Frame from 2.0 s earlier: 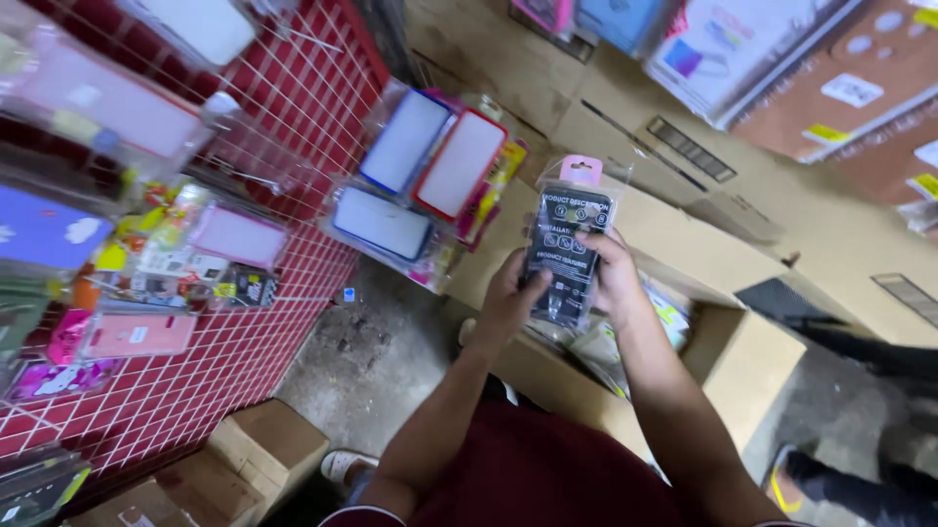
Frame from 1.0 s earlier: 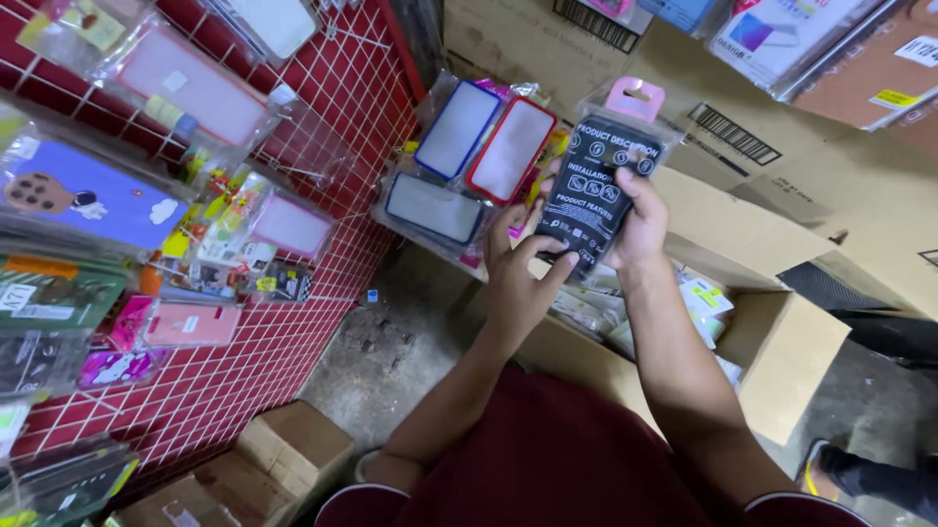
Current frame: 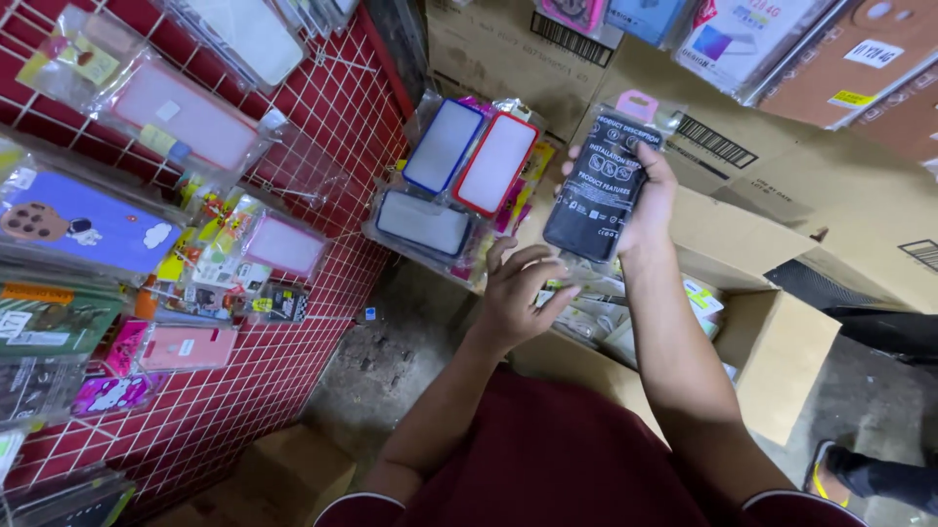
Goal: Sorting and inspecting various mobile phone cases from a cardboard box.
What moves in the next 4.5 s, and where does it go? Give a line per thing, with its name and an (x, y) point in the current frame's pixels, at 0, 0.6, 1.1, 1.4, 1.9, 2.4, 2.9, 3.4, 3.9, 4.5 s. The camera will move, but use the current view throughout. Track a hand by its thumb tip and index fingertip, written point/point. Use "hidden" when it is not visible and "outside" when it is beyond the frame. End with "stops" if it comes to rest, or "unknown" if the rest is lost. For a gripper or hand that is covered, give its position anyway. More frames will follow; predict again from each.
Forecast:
black phone case: (601, 189) (610, 175) (596, 189) (579, 212) (541, 236) (524, 199) (551, 181) (557, 189) (516, 213) (425, 208)
clear sleeve with pink hang tab: (605, 179) (620, 165) (611, 176) (635, 163) (629, 144) (585, 161) (570, 169) (566, 179) (526, 209) (436, 211)
left hand: (574, 285)/(566, 277) (546, 238)/(547, 227) (527, 243)/(526, 234) (518, 261)/(514, 253) (500, 268)/(493, 244) (475, 238)/(473, 216) (507, 222)/(487, 199) (512, 246)/(493, 209) (461, 249)/(451, 240) (372, 179)/(365, 168)
right hand: (643, 144)/(594, 135) (676, 140)/(614, 118) (698, 129)/(666, 110) (727, 111)/(696, 91) (676, 125)/(658, 109) (605, 160)/(594, 133) (613, 168)/(577, 147) (601, 175)/(580, 160) (575, 189)/(568, 165) (471, 237)/(471, 234)

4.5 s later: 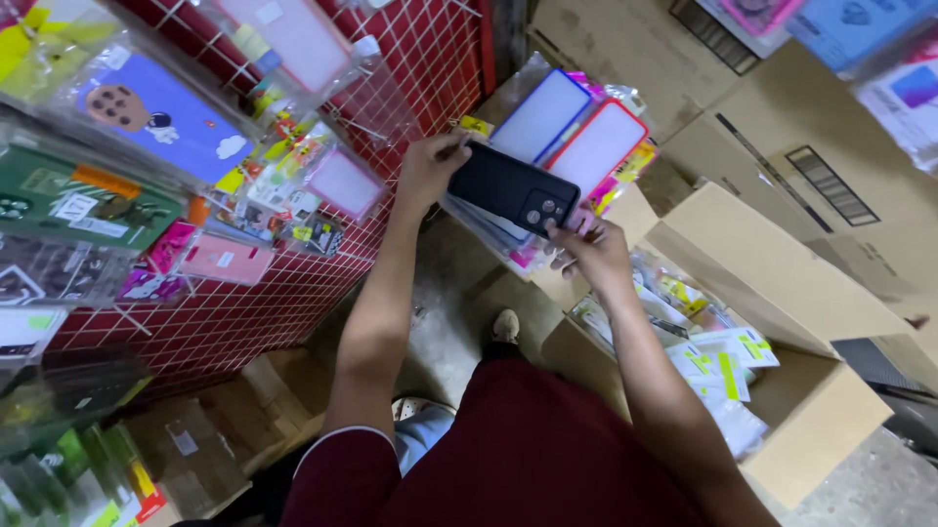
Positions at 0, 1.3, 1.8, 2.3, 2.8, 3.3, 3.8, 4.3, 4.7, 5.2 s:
translucent pink-edged phone case: hidden hidden hidden hidden hidden hidden (710, 266) (737, 243) (756, 234) (735, 244)
clear sleeve with yellow CASE header: hidden hidden hidden hidden hidden hidden (721, 256) (746, 231) (768, 221) (747, 237)
left hand: (467, 148)/(462, 134) (510, 148)/(496, 114) (684, 236)/(694, 221) (676, 283)/(683, 275) (665, 282)/(671, 278) (682, 286)/(699, 271) (692, 273)/(688, 249) (706, 262)/(690, 206) (721, 320)/(732, 285) (672, 334)/(703, 329)
right hand: (555, 231)/(555, 228) (646, 249)/(646, 261) (779, 292)/(772, 285) (691, 302)/(689, 290) (684, 295)/(673, 285) (720, 300)/(717, 286) (793, 255)/(786, 250) (734, 257)/(711, 240) (802, 251)/(730, 205) (781, 240)/(727, 200)

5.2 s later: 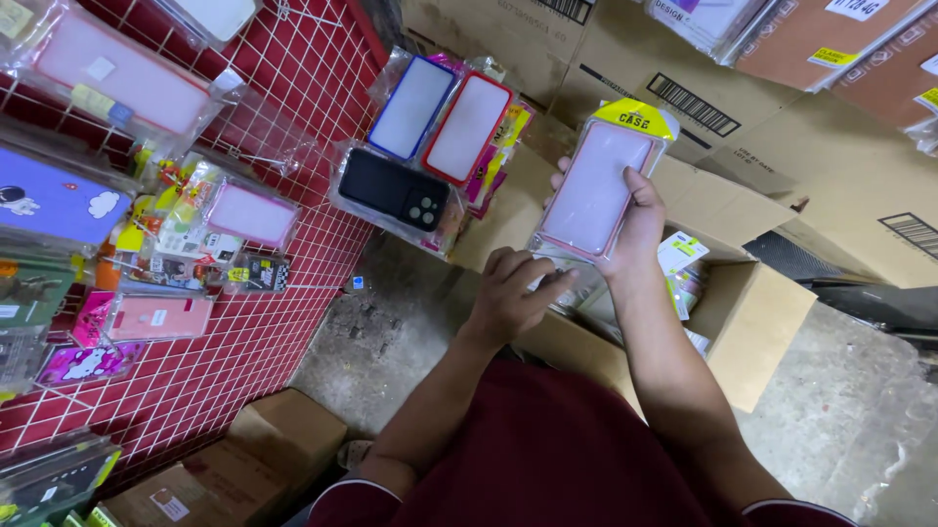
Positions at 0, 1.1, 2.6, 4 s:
translucent pink-edged phone case: (596, 189) (635, 194) (538, 244) (546, 186)
clear sleeve with yellow CASE header: (604, 179) (660, 176) (690, 162) (566, 182)
left hand: (556, 291)/(577, 279) (568, 246)/(572, 237) (482, 271)/(478, 250) (479, 200)/(473, 183)
right hand: (630, 174)/(580, 148) (737, 175)/(716, 143) (736, 152)/(712, 128) (616, 184)/(612, 158)

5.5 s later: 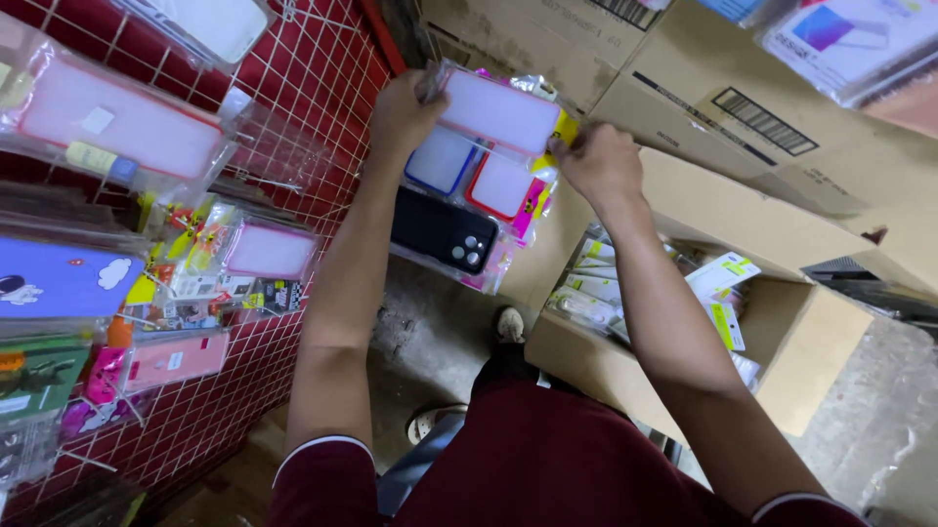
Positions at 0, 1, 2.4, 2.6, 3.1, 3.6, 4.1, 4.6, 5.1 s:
translucent pink-edged phone case: (498, 111) (517, 127) (568, 101) stops
clear sleeve with yellow CASE header: (510, 116) (531, 133) (572, 106) stops
clear whitish phone case: hidden hidden hidden (755, 310) (898, 300) (926, 275) outside outside outside
clear sleeve with orange label: hidden hidden hidden (757, 308) (909, 288) outside outside outside outside
left hand: (451, 97)/(431, 80) (543, 136)/(538, 113) (738, 302)/(759, 292) (741, 302)/(766, 285) (833, 343)/(843, 286) (827, 323)/(839, 281) (854, 362)/(906, 328) (841, 343)/(856, 331) (851, 351)/(866, 345)
right hand: (555, 146)/(577, 149) (727, 214)/(732, 204) (731, 319)/(738, 311) (771, 324)/(772, 317) (894, 336)/(907, 328) (903, 328)/outside outside/(937, 259) outside/(910, 272) outside/(888, 252)

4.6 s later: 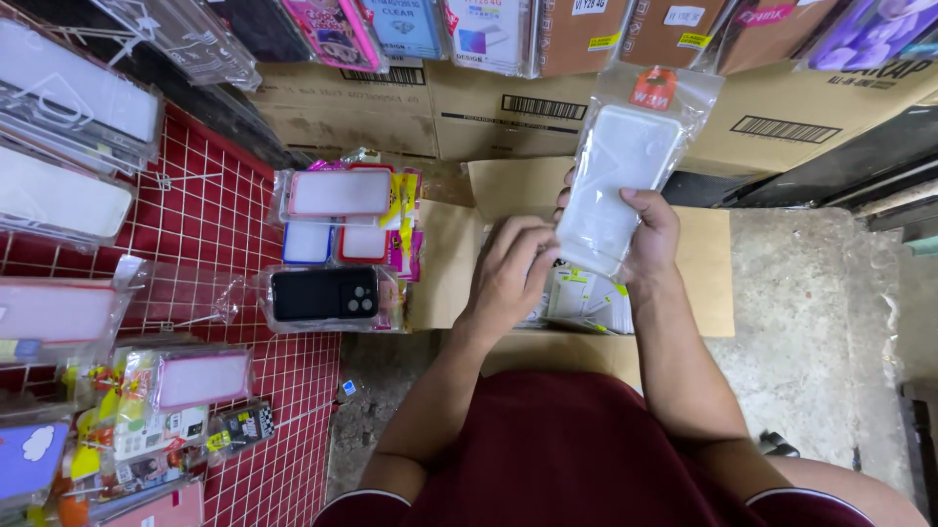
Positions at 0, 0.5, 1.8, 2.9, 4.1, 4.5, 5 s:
clear whitish phone case: (617, 187) (599, 185) (595, 178) (603, 185) (581, 189) (571, 194) (596, 207)
clear sleeve with orange label: (626, 168) (608, 169) (612, 159) (621, 168) (594, 175) (585, 180) (611, 199)
left hand: (549, 245)/(546, 232) (561, 246)/(561, 237) (531, 244)/(529, 224) (513, 229)/(523, 218) (522, 237)/(520, 228) (513, 242)/(511, 230) (520, 249)/(511, 232)
right hand: (630, 194)/(574, 174) (609, 188)/(560, 169) (651, 183)/(567, 135) (653, 203)/(574, 147) (669, 135)/(648, 116) (658, 147)/(636, 137) (654, 206)/(607, 154)

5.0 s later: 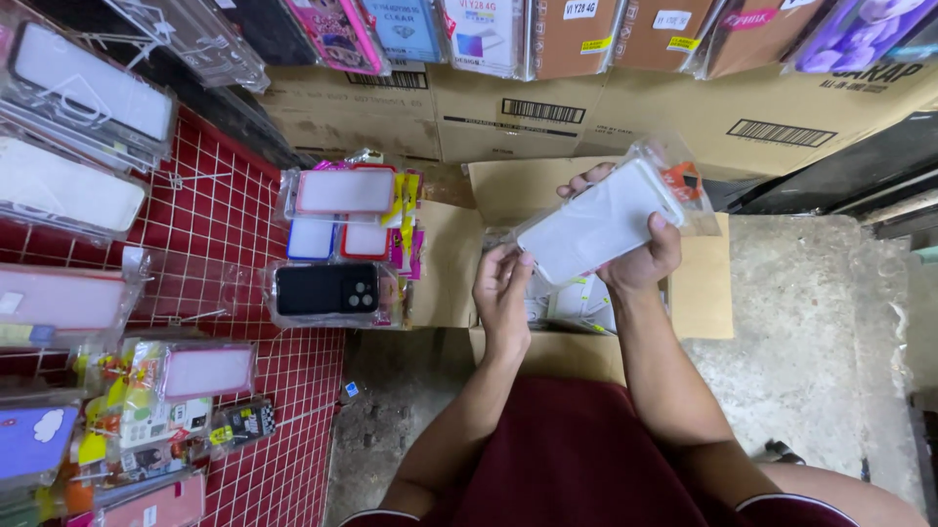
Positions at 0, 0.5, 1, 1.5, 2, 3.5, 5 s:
clear whitish phone case: (601, 221) (601, 220) (589, 242) (579, 235) (574, 241) (573, 246) (479, 239)
clear sleeve with orange label: (616, 214) (613, 208) (600, 232) (582, 234) (571, 239) (582, 237) (621, 189)
left hand: (526, 261)/(518, 245) (547, 269)/(543, 239) (560, 279)/(552, 252) (467, 249)/(503, 244) (508, 256)/(511, 250) (536, 278)/(548, 267) (430, 276)/(421, 256)
right hand: (657, 220)/(611, 170) (688, 166)/(621, 165) (658, 172)/(657, 154) (614, 221)/(614, 210) (612, 224)/(616, 210) (675, 197)/(617, 176) (643, 196)/(632, 165)

